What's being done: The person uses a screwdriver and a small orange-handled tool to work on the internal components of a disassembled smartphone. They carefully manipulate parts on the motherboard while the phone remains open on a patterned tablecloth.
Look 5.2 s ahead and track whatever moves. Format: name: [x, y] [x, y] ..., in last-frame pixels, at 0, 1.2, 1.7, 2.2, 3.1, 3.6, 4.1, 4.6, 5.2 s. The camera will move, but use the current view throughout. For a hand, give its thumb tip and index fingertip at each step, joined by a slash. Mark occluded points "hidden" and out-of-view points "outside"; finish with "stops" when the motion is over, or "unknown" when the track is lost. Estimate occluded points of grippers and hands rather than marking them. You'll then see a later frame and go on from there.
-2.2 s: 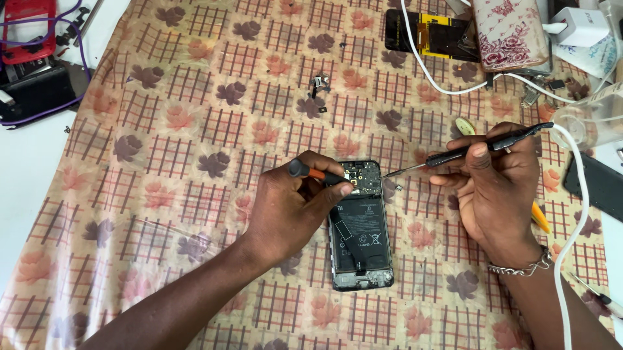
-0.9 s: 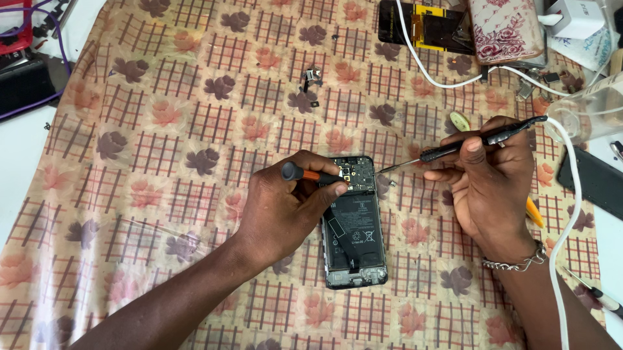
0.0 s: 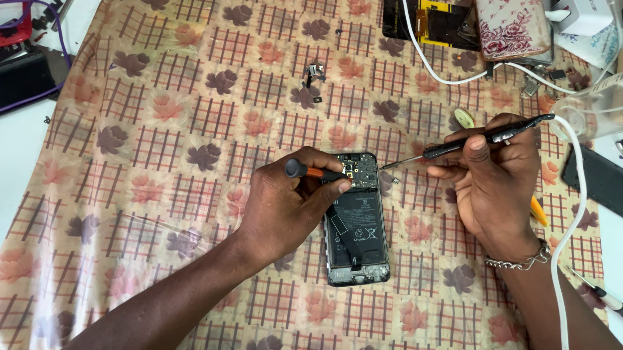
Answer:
orange and black screwdriver: hidden [321, 174] [325, 173] [325, 179] [322, 175] [309, 198] [102, 44] [110, 48] [118, 55]

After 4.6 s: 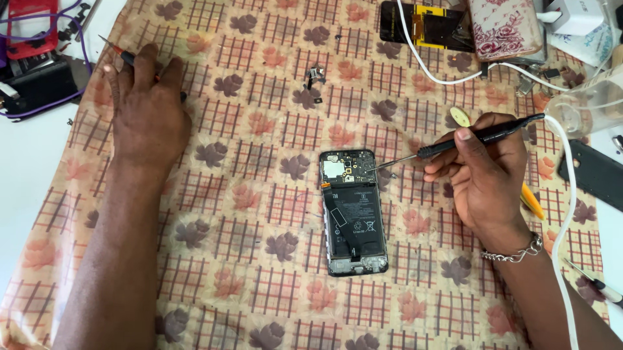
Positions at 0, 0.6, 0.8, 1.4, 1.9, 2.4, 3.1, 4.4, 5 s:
orange and black screwdriver: [132, 60] [139, 66] [126, 64] [134, 73] [291, 131] [282, 168] [280, 163] [310, 145] [311, 146]
left hand: [179, 105]/[174, 63] [188, 100]/[182, 79] [169, 89]/[174, 86] [172, 95]/[167, 84] [307, 177]/[316, 170] [295, 157]/[298, 159] [294, 162]/[299, 158] [327, 153]/[314, 142] [329, 155]/[315, 144]

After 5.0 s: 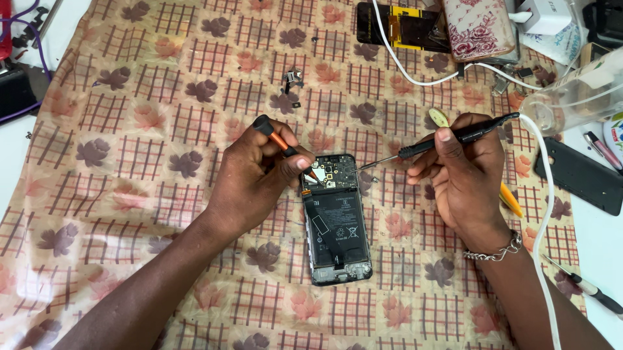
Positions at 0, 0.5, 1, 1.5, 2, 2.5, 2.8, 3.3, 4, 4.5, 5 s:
orange and black screwdriver: [288, 150] [288, 149] [288, 150] [288, 150] [288, 151] [288, 151] [287, 151] [287, 151] [286, 150] [256, 125] [281, 144]
left hand: [307, 159]/[293, 148] [307, 159]/[294, 148] [307, 158]/[295, 149] [308, 160]/[294, 149] [307, 159]/[295, 149] [307, 162]/[295, 150] [306, 161]/[294, 149] [306, 160]/[294, 149] [301, 156]/[291, 147] [243, 115]/[256, 120] [286, 137]/[280, 122]

